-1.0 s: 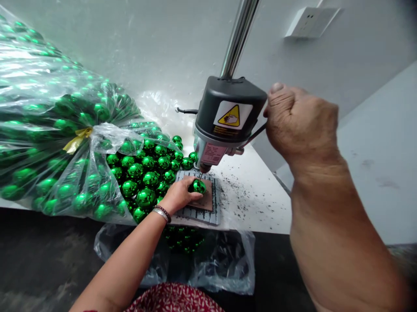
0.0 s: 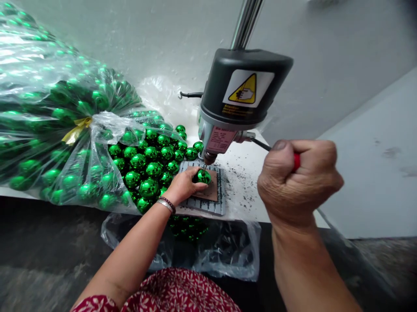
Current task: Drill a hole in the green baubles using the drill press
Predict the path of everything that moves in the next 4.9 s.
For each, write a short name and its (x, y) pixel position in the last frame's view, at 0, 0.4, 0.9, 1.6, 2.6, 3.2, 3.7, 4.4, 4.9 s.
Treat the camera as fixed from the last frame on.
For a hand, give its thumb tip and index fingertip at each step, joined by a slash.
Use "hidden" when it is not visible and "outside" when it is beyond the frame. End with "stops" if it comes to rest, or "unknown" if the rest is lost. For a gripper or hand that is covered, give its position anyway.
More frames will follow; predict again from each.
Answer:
drill press lever with red knob: (293, 161) (279, 173) (309, 98) (313, 99) (312, 92) (310, 91) (312, 92) (308, 98) (305, 100)
shiny green bauble: hidden hidden hidden hidden (177, 182) (188, 190) (190, 195) (189, 199) (191, 201)
left hand: (206, 186)/(203, 169) (206, 186)/(203, 169) (206, 189)/(201, 173) (161, 200)/(159, 183) (169, 173)/(183, 175) (181, 181)/(194, 181) (179, 187)/(199, 192) (180, 189)/(192, 192) (198, 216)/(187, 184)
right hand: (279, 148)/(274, 153) (262, 168)/(262, 168) (312, 67)/(297, 92) (314, 74)/(294, 87) (301, 72)/(293, 86) (298, 73)/(293, 86) (300, 75)/(294, 88) (300, 78)/(290, 91) (295, 82)/(288, 94)

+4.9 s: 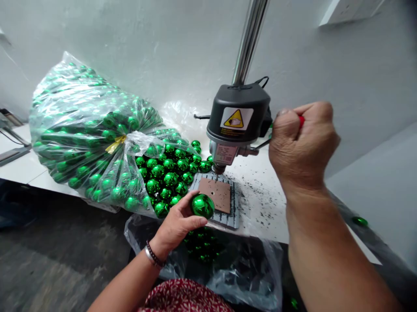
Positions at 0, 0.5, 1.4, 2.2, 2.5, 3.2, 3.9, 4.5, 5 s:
drill press lever with red knob: (297, 123) (297, 121) (301, 125) (307, 123) (308, 122) (305, 122) (306, 121) (306, 121) (304, 142)
shiny green bauble: hidden hidden (180, 200) (184, 201) (189, 198) (202, 190) (211, 187) (214, 188) (216, 188)
left hand: (207, 219)/(199, 191) (163, 146)/(161, 145) (176, 161)/(178, 159) (182, 210)/(185, 191) (193, 208)/(190, 186) (208, 194)/(197, 180) (215, 192)/(210, 178) (218, 197)/(216, 180) (218, 199)/(216, 180)
right hand: (283, 111)/(284, 118) (286, 107)/(283, 120) (288, 110)/(285, 119) (293, 110)/(286, 119) (295, 110)/(287, 119) (292, 109)/(297, 120) (295, 107)/(304, 118) (293, 109)/(301, 120) (292, 132)/(286, 140)

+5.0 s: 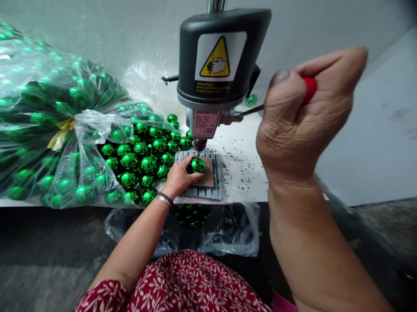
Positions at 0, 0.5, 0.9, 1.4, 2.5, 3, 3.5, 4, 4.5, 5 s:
drill press lever with red knob: (305, 89) (285, 130) (276, 142) (261, 161) (312, 57) (309, 59) (306, 59) (306, 57) stops
shiny green bauble: (149, 197) (149, 197) (149, 197) (149, 197) (150, 198) (168, 194) (179, 178) (188, 165) (191, 165) (196, 166)
left hand: (201, 175)/(197, 156) (201, 176)/(196, 157) (201, 176)/(197, 157) (201, 176)/(196, 157) (150, 208)/(151, 188) (173, 195)/(171, 181) unknown
right hand: (292, 73)/(279, 91) (273, 115)/(269, 119) (259, 133)/(262, 133) (251, 149)/(254, 149) (292, 48)/(278, 50) (288, 50)/(277, 61) (283, 44)/(294, 58) (287, 43)/(299, 56) (286, 40)/(303, 57) (291, 43)/(300, 57)

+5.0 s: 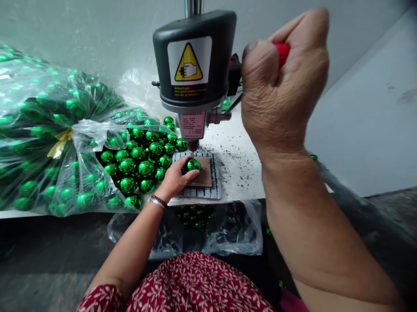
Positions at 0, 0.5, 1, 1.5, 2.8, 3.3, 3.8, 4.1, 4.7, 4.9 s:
drill press lever with red knob: (279, 55) (277, 95) (265, 132) (249, 157) (276, 82) stops
shiny green bauble: hidden hidden hidden hidden hidden hidden (157, 167) (172, 173) (184, 167) (189, 166)
left hand: (197, 171)/(193, 157) (199, 172)/(193, 157) (200, 173)/(193, 157) (200, 173)/(193, 158) (148, 176)/(148, 158) (147, 177)/(151, 160) (159, 169)/(157, 153) (161, 164)/(170, 163) (189, 173)/(185, 155) (191, 175)/(189, 156)
right hand: (260, 43)/(271, 55) (253, 84)/(259, 94) (247, 122)/(248, 123) (237, 149)/(239, 147) (256, 68)/(253, 82) (256, 68)/(254, 78) (259, 67)/(254, 80) (254, 70)/(253, 81) (256, 70)/(260, 81) (253, 72)/(260, 83)

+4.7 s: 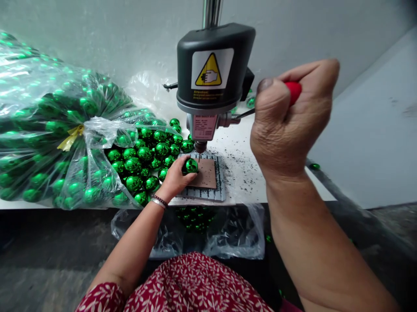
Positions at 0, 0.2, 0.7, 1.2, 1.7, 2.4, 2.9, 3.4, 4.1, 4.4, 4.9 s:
drill press lever with red knob: (291, 93) (292, 93) (292, 94) (284, 120) (267, 150) (282, 126) (295, 75) (295, 82) (292, 88) (292, 91) (293, 92)
shiny green bauble: (190, 167) (194, 167) (199, 168) (199, 168) (200, 168) (199, 169) (200, 225) hidden hidden hidden hidden
shiny green bauble: (164, 175) (164, 175) (164, 175) (164, 175) (164, 175) (164, 175) (164, 175) (168, 173) (187, 171) (191, 168) (198, 169)
left hand: (194, 174)/(191, 156) (196, 176)/(195, 157) (204, 174)/(200, 159) (205, 175)/(201, 162) (205, 176)/(200, 162) (205, 175)/(199, 163) (187, 187)/(184, 175) (171, 181)/(167, 166) (193, 176)/(185, 162) (195, 174)/(190, 161) (200, 177)/(199, 159)
right hand: (272, 78)/(274, 89) (270, 80)/(274, 90) (274, 81)/(271, 91) (265, 108)/(265, 113) (253, 141)/(254, 144) (264, 118)/(262, 122) (276, 68)/(270, 82) (272, 70)/(271, 83) (270, 77)/(275, 87) (275, 76)/(275, 89) (275, 79)/(275, 91)

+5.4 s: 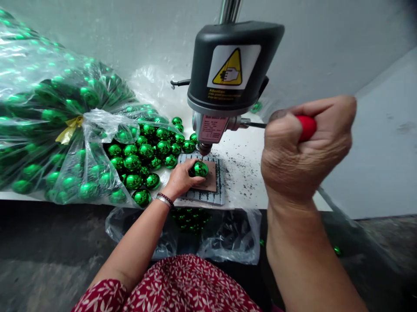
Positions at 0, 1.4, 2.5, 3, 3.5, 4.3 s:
drill press lever with red knob: (304, 127) (317, 87) (319, 94) (318, 94) (319, 96) (310, 110)
shiny green bauble: (199, 171) (199, 212) hidden hidden hidden hidden
shiny green bauble: hidden hidden (177, 183) (188, 170) (198, 171) (199, 170)
left hand: (203, 179)/(201, 160) (198, 215)/(199, 188) (177, 183)/(176, 171) (192, 175)/(184, 159) (197, 179)/(197, 161) (203, 178)/(200, 163)
right hand: (280, 118)/(282, 123) (299, 66)/(286, 89) (297, 77)/(285, 93) (299, 73)/(291, 94) (298, 78)/(290, 98) (290, 93)/(290, 104)

